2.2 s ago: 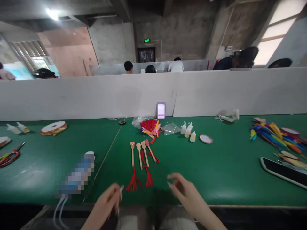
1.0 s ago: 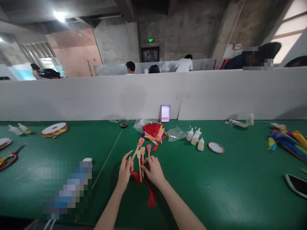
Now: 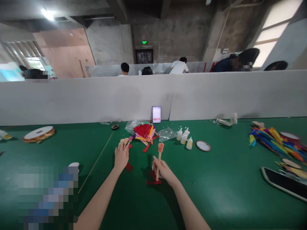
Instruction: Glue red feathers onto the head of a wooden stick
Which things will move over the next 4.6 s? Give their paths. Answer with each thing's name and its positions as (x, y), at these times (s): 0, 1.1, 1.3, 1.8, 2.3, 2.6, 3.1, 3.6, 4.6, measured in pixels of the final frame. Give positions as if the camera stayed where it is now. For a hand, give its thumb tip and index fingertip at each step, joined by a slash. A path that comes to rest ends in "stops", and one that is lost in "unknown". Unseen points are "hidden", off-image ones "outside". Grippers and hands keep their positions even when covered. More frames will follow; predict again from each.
wooden stick with red-patterned head and tassel: (159, 162) (149, 175) (150, 174) (150, 173) (148, 172) (152, 176) stops
left hand: (127, 150)/(130, 144) (144, 150)/(147, 153) (141, 148)/(146, 153) (144, 152)/(144, 156) (142, 151)/(144, 156) (144, 153)/(145, 154) (147, 135)/(142, 134) (148, 131)/(141, 128) (143, 132)/(142, 126)
right hand: (154, 157)/(154, 168) (140, 170)/(146, 181) (141, 170)/(147, 182) (141, 170)/(147, 179) (152, 195)/(150, 213) (155, 185)/(152, 186) (162, 152)/(159, 155) stops

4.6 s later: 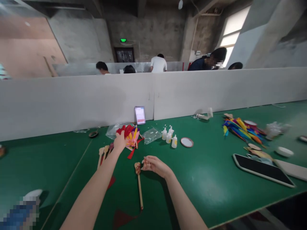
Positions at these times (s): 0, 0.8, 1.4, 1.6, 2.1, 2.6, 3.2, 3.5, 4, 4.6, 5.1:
bunch of red feathers: (125, 132) (98, 150) (79, 181) (78, 181) (83, 178) (86, 176) (89, 177) stops
small round dish with red rim: (187, 142) (187, 142) (187, 142) (187, 142) (187, 142) (187, 142) (186, 143) (184, 147) (166, 166) (156, 162) (163, 164)
single pale pink feather: hidden hidden hidden (115, 156) (129, 157) (144, 158) (151, 161) stops
left hand: (126, 138)/(124, 132) (99, 163)/(98, 159) (85, 195)/(84, 191) (84, 195)/(83, 191) (86, 194)/(85, 191) (91, 193)/(89, 189) stops
right hand: (146, 158)/(143, 162) (128, 153)/(128, 151) (121, 159)/(124, 154) (119, 165)/(121, 161) (116, 164)/(119, 160) (146, 159)/(149, 162) (184, 150)/(187, 147) (185, 154)/(186, 154) (168, 179)/(168, 177) (159, 175)/(155, 170) (168, 175)/(165, 174)

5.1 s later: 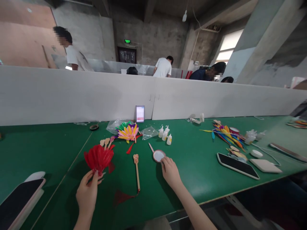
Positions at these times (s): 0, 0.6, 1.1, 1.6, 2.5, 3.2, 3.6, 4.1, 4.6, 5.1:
bunch of red feathers: (99, 158) (98, 159) (100, 158) (108, 155) (158, 140) (165, 148) stops
single pale pink feather: (151, 148) (148, 145) (139, 146) stops
left hand: (99, 172)/(96, 170) (98, 172)/(95, 170) (98, 172)/(96, 170) (107, 172)/(103, 168) (151, 150)/(147, 143) (161, 152)/(158, 153) (162, 148)/(159, 152) (159, 147)/(158, 153) (160, 146)/(158, 153) (159, 144)/(157, 153)
right hand: (164, 164)/(160, 163) (150, 145)/(151, 145) (142, 142)/(145, 141) (156, 156)/(159, 149) (156, 144)/(154, 143) (162, 155)/(161, 154) (164, 153)/(164, 154) (162, 154)/(161, 149) (163, 153)/(162, 149) (165, 153)/(164, 154)

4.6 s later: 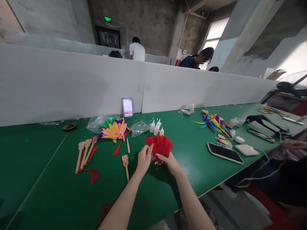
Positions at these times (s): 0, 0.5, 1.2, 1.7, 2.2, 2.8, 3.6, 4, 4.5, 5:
bunch of red feathers: (159, 147) (159, 146) (160, 144) (156, 148) (155, 150) (157, 153) (163, 147) (150, 149) (146, 148) (148, 150)
left hand: (152, 146)/(150, 154) (151, 145)/(150, 154) (148, 144)/(148, 143) (154, 151)/(149, 144) (152, 151)/(150, 148) (152, 151)/(150, 146) (143, 142)/(149, 143) (149, 149)/(151, 146) (150, 154)/(150, 147) (153, 158)/(151, 150)
right hand: (157, 155)/(155, 149) (158, 154)/(158, 154) (159, 150)/(159, 156) (156, 153)/(156, 159) (156, 155)/(156, 160) (158, 157)/(160, 162) (161, 152)/(160, 160) (150, 157)/(148, 160) (152, 150)/(151, 147) (153, 150)/(152, 148)

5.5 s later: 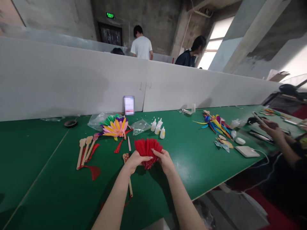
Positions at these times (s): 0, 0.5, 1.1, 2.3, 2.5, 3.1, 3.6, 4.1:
bunch of red feathers: (148, 151) (148, 151) (147, 151) (146, 151) (146, 151) (143, 149) (141, 149) (140, 148)
left hand: (153, 158)/(151, 152) (153, 158)/(151, 153) (153, 159)/(151, 154) (152, 158)/(149, 154) (152, 158)/(150, 154) (148, 156)/(146, 151) (146, 156)/(144, 152) (145, 153)/(144, 151)
right hand: (153, 150)/(151, 149) (152, 151)/(151, 150) (151, 151)/(150, 151) (150, 151)/(150, 150) (152, 149)/(150, 151) (150, 152)/(149, 153) stops

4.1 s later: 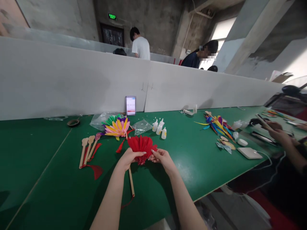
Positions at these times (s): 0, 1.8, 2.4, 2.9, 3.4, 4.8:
bunch of red feathers: (142, 148) (110, 142) (117, 142) (116, 141) (118, 145) (97, 147)
left hand: (147, 153)/(146, 150) (116, 150)/(117, 155) (124, 152)/(123, 156) (116, 152)/(117, 158) (120, 153)/(120, 163) (106, 151)/(108, 162)
right hand: (153, 150)/(153, 155) (120, 149)/(120, 157) (127, 149)/(126, 154) (121, 152)/(122, 162) (122, 152)/(126, 162) (122, 148)/(123, 161)

